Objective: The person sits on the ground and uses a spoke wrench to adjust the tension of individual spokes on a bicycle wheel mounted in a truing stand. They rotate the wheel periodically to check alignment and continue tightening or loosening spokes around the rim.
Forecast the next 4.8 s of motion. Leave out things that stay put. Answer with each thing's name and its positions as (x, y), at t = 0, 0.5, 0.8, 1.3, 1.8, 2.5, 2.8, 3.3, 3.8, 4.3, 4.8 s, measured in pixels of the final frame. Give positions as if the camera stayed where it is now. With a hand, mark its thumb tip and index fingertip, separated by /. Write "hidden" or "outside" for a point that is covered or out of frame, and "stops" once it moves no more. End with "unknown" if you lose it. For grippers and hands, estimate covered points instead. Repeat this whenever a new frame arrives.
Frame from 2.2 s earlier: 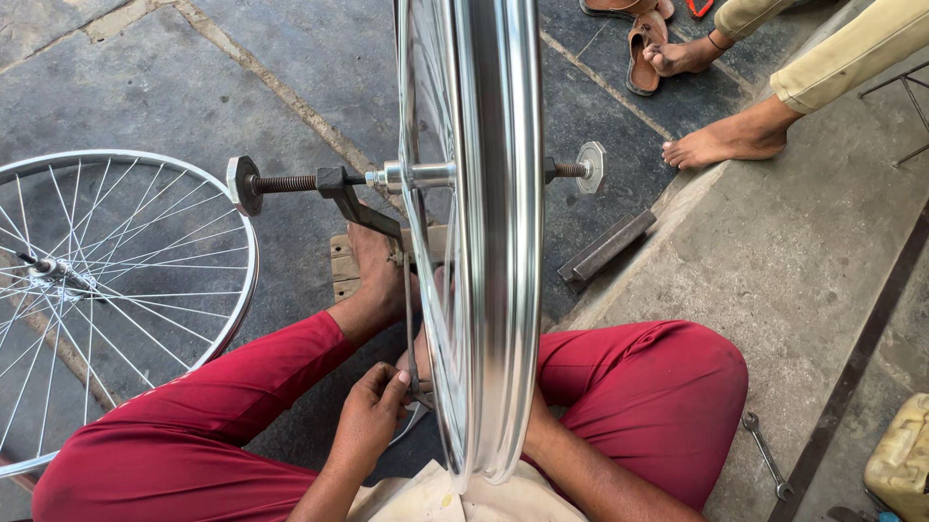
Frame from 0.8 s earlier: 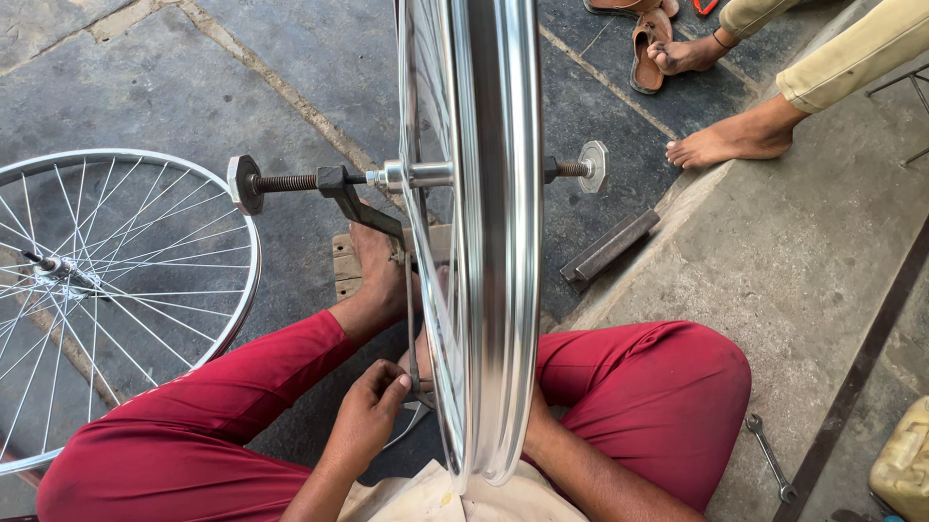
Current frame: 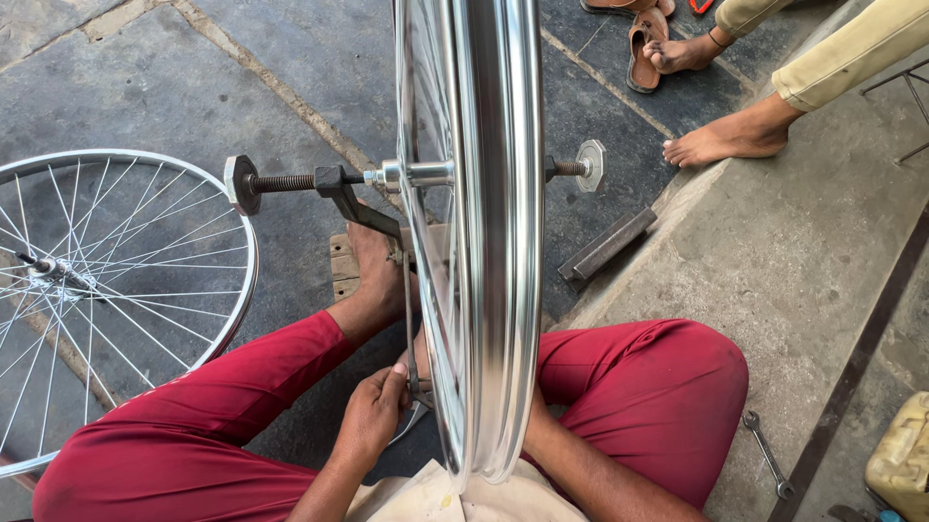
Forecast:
chrome bicycle wheel with wide rim: (472, 218) (471, 217) (473, 212) (476, 217) (481, 221) (485, 224) (483, 224) (489, 225) (493, 224) (502, 226) (505, 229)
left hand: (400, 364)/(408, 401) (409, 405)/(402, 395) (435, 445)/(431, 419) (441, 450)/(436, 420) (441, 451)/(437, 421) (442, 457)/(439, 420) (447, 471)/(442, 437) (452, 473)/(438, 448) (446, 459)/(441, 429) stops
right hand: (481, 361)/(470, 370) (477, 370)/(473, 372) (487, 354)/(485, 351) (490, 182)/(492, 183) (481, 181)/(485, 175) (480, 181)/(485, 172) (485, 175)/(489, 166) (513, 259)/(520, 269) (494, 348)/(486, 346) (453, 371)/(449, 358) (457, 361)/(451, 347)

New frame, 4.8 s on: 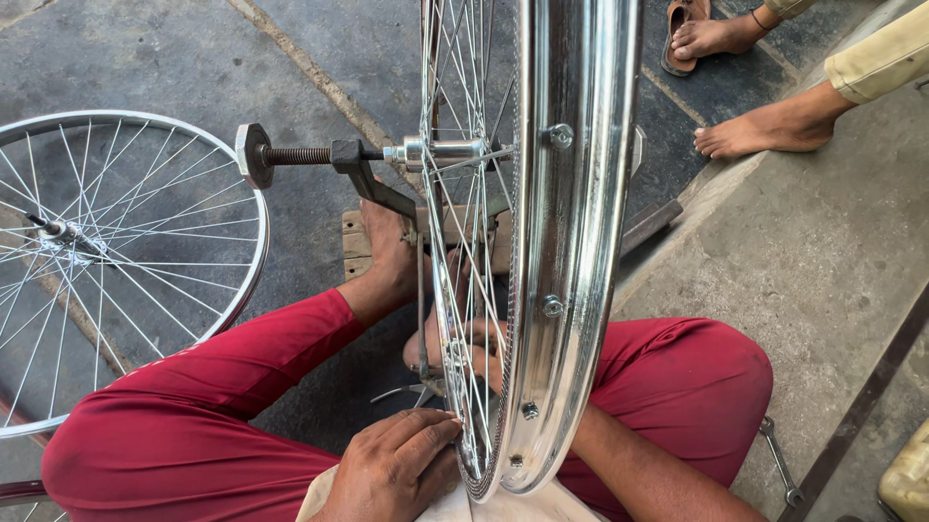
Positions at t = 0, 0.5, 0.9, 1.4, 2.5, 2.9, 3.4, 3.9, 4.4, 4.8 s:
chrome bicycle wheel with wide rim: (527, 218) (523, 216) (522, 214) (503, 212) (482, 173) (498, 204) (507, 211) stops
small round metal spoke wrench: (454, 352) (452, 350) (448, 348) (446, 352) (455, 421) (438, 363) (441, 366) (444, 370) (445, 364) (446, 360)
left hand: (458, 460)/(452, 428) (457, 456)/(452, 426) (454, 461)/(451, 429) (427, 394)/(430, 370) (451, 424)/(465, 407) (444, 368)/(438, 353) (446, 364)/(439, 349) (443, 373)/(443, 360) (430, 354)/(440, 337) (451, 364)/(457, 353)
right hand: (468, 352)/(462, 337) (447, 352)/(441, 332) (449, 353)/(444, 327) (452, 355)/(443, 345) (503, 442)/(492, 409) (484, 450)/(471, 426) (479, 455)/(473, 421) (480, 451)/(478, 417) (478, 475)/(485, 443) (481, 477)/(484, 441)

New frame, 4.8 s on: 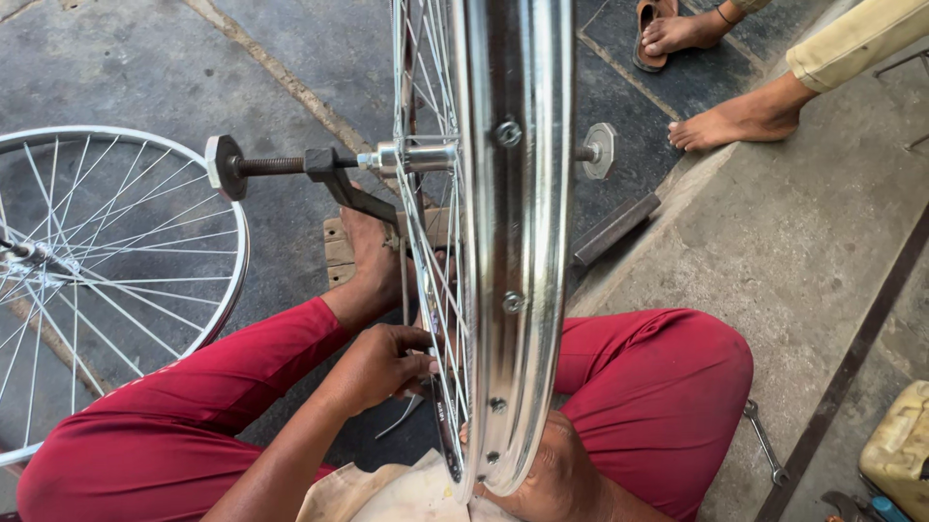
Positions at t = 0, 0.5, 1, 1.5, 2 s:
chrome bicycle wheel with wide rim: (483, 215) (478, 214) (464, 216) (475, 210) (473, 211)
small round metal spoke wrench: (433, 362) (405, 354) (377, 344) (364, 351) (366, 367)
left hand: (438, 366)/(443, 355) (431, 360)/(421, 355) (377, 356)/(379, 336) (358, 359)/(360, 340) (356, 370)/(368, 349)
right hand: (470, 477)/(471, 440) (471, 471)/(471, 439) (458, 428)/(458, 415) (500, 485)/(501, 450) (470, 474)/(480, 443)

